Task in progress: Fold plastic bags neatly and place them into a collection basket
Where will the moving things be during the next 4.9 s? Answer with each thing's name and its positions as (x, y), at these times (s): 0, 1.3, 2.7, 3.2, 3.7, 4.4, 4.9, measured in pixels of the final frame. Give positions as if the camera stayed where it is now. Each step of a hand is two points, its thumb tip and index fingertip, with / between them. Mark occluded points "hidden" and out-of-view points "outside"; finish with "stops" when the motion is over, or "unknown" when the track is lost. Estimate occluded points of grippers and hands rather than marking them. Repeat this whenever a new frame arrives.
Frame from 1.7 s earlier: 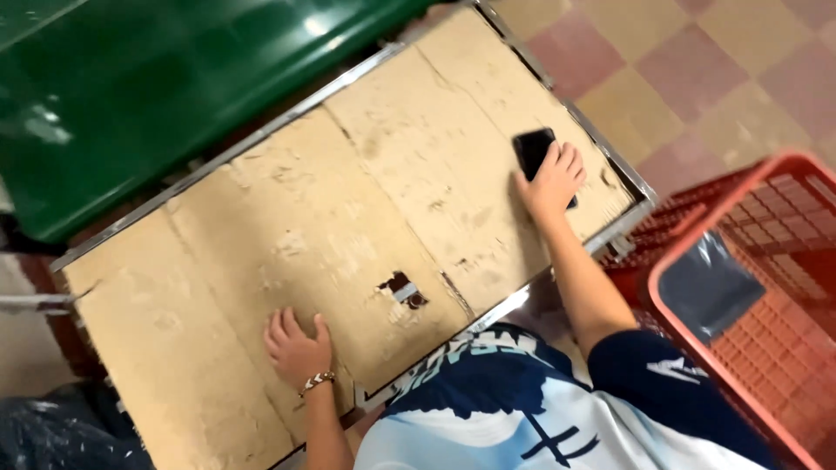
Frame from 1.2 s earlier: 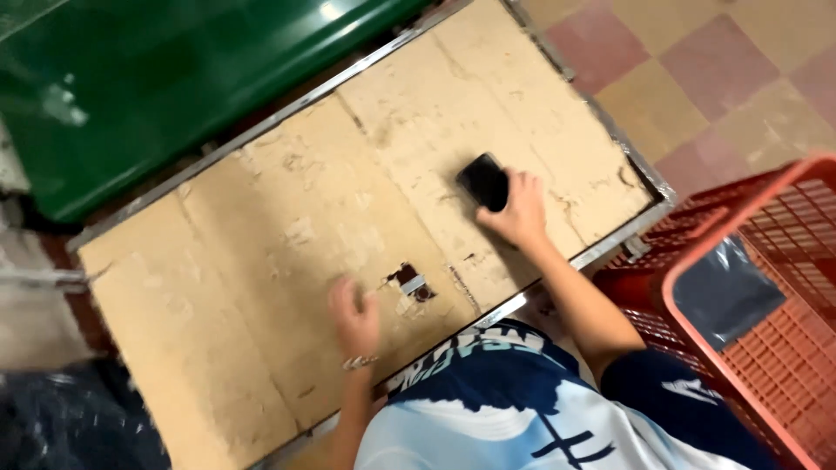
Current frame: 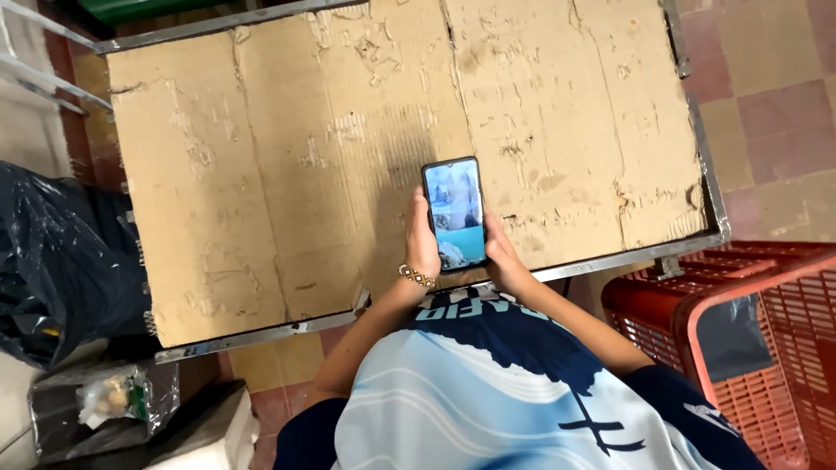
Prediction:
black smartphone: (456, 214) (462, 210) (640, 156) (643, 158) (641, 158) (646, 169) (646, 169)
left hand: (422, 194)/(422, 181) (442, 217)/(433, 162) (331, 223)/(305, 207) (333, 219)/(314, 209) (328, 220)/(311, 208) (329, 228)/(307, 211) (348, 213)/(325, 191)
right hand: (490, 243)/(474, 198) (505, 233)/(470, 202) (671, 162)/(651, 155) (650, 162)/(656, 144) (611, 150)/(667, 136) (597, 151)/(665, 136) (438, 166)/(457, 123)

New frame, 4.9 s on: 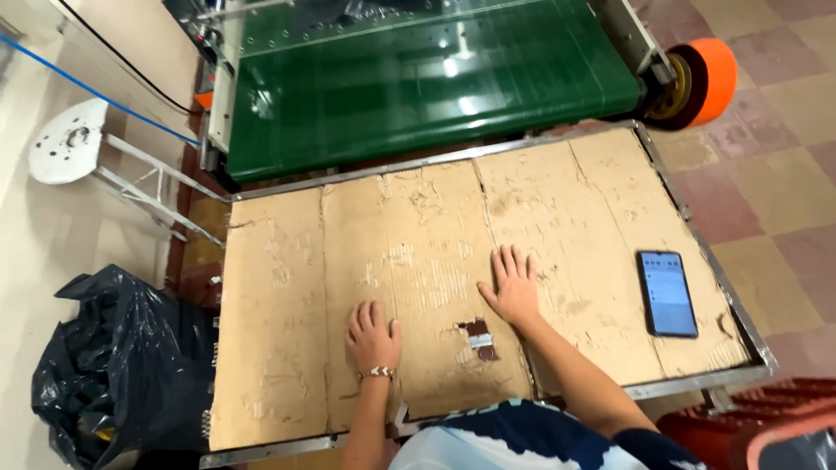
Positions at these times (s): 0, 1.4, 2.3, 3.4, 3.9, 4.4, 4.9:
left hand: (395, 325)/(377, 304) (398, 317)/(383, 297) (398, 318)/(383, 298) (465, 420)/(475, 419) unknown

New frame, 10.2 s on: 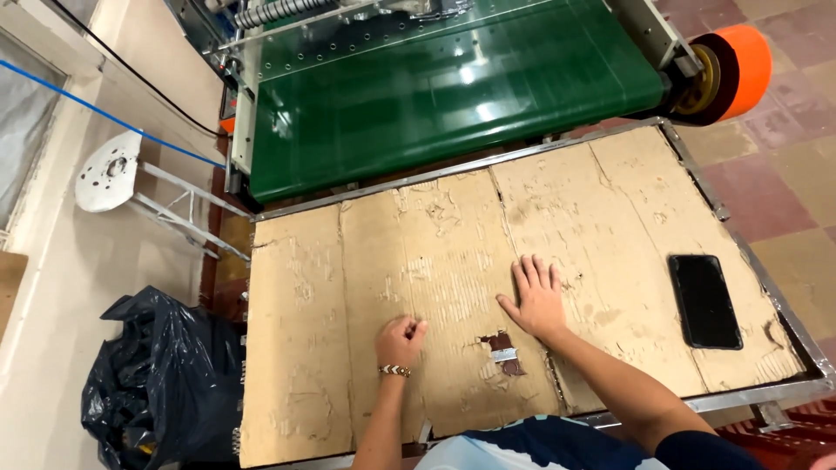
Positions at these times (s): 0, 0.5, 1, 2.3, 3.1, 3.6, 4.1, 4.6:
dark grey flat plastic bags: (385, 18) (385, 18) (385, 18) (385, 18) (388, 194) (420, 323) (414, 322) (406, 368)
left hand: (426, 321)/(416, 330) (426, 321)/(416, 330) (425, 322)/(417, 331) (401, 179)/(408, 184) (374, 277)/(370, 285) (293, 415)/(309, 404) (334, 379)/(325, 381) (342, 410)/(332, 406)
right hand: (496, 298)/(513, 263) (496, 298)/(513, 263) (497, 298)/(513, 263) (499, 303)/(513, 267) (560, 232)/(533, 235) (585, 306)/(589, 292) (557, 323)/(569, 318) (589, 355)/(597, 349)

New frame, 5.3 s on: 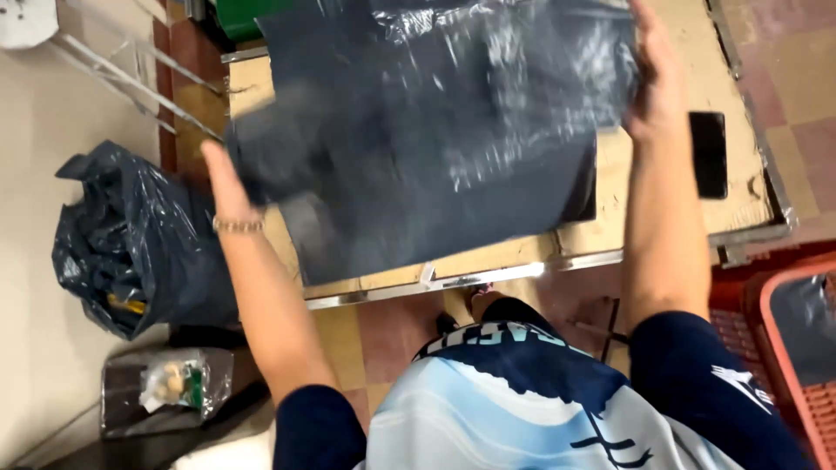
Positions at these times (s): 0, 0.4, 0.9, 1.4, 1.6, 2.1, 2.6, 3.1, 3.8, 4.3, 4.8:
dark grey flat plastic bags: (431, 131) (415, 103) (423, 108) (424, 120) (426, 121) (424, 126) (421, 133) (420, 148) (434, 147) (429, 165) (433, 174)
left hand: (216, 150)/(247, 129) (327, 254)/(304, 269) (313, 250)/(307, 252) (316, 253)/(315, 255) (326, 247)/(313, 246) (350, 250)/(333, 240) (372, 212)/(335, 188) (385, 126)/(353, 97) (407, 102)/(396, 73) (348, 126)/(334, 101) (298, 109)/(281, 90)
right hand: (645, 45)/(628, 10) (566, 172)/(574, 176) (578, 192)/(580, 173) (585, 204)/(597, 182) (576, 212)/(583, 190) (547, 217)/(559, 197) (517, 172)/(535, 135) (466, 100)/(472, 71) (506, 19)/(528, 3) (533, 66)/(528, 60) (532, 60)/(526, 49)

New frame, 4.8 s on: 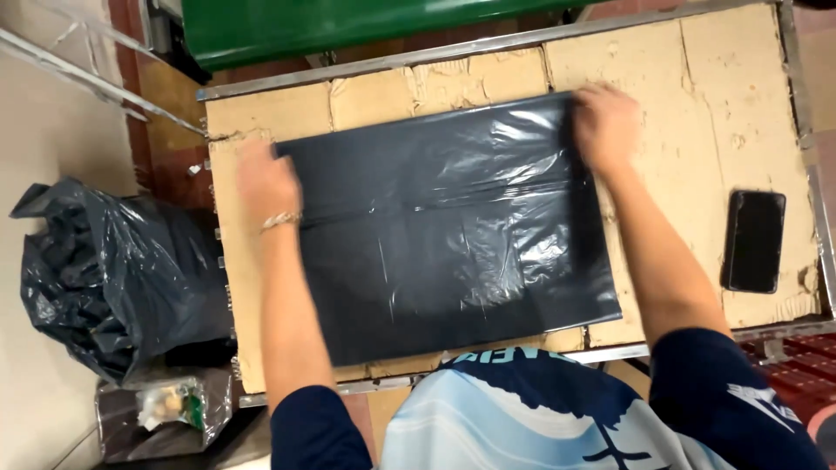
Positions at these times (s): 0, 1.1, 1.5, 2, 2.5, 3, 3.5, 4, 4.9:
dark grey flat plastic bags: (447, 228) (467, 233) (459, 236) (456, 233) (455, 243) (457, 238) (456, 269) (495, 270) (526, 251)
left hand: (291, 156)/(269, 135) (267, 257)/(275, 249) (342, 324)/(337, 303) (380, 275)/(344, 246) (447, 233)/(428, 189) (382, 302)/(372, 272) (447, 329)/(436, 318) (436, 248)/(436, 250) (434, 253)/(430, 259)
right hand: (572, 112)/(566, 99) (640, 168)/(641, 176) (581, 284)/(583, 270) (511, 268)/(527, 222) (450, 219)/(464, 174) (509, 220)/(530, 180) (435, 347)/(426, 325) (528, 299)/(517, 299) (544, 306)/(543, 301)

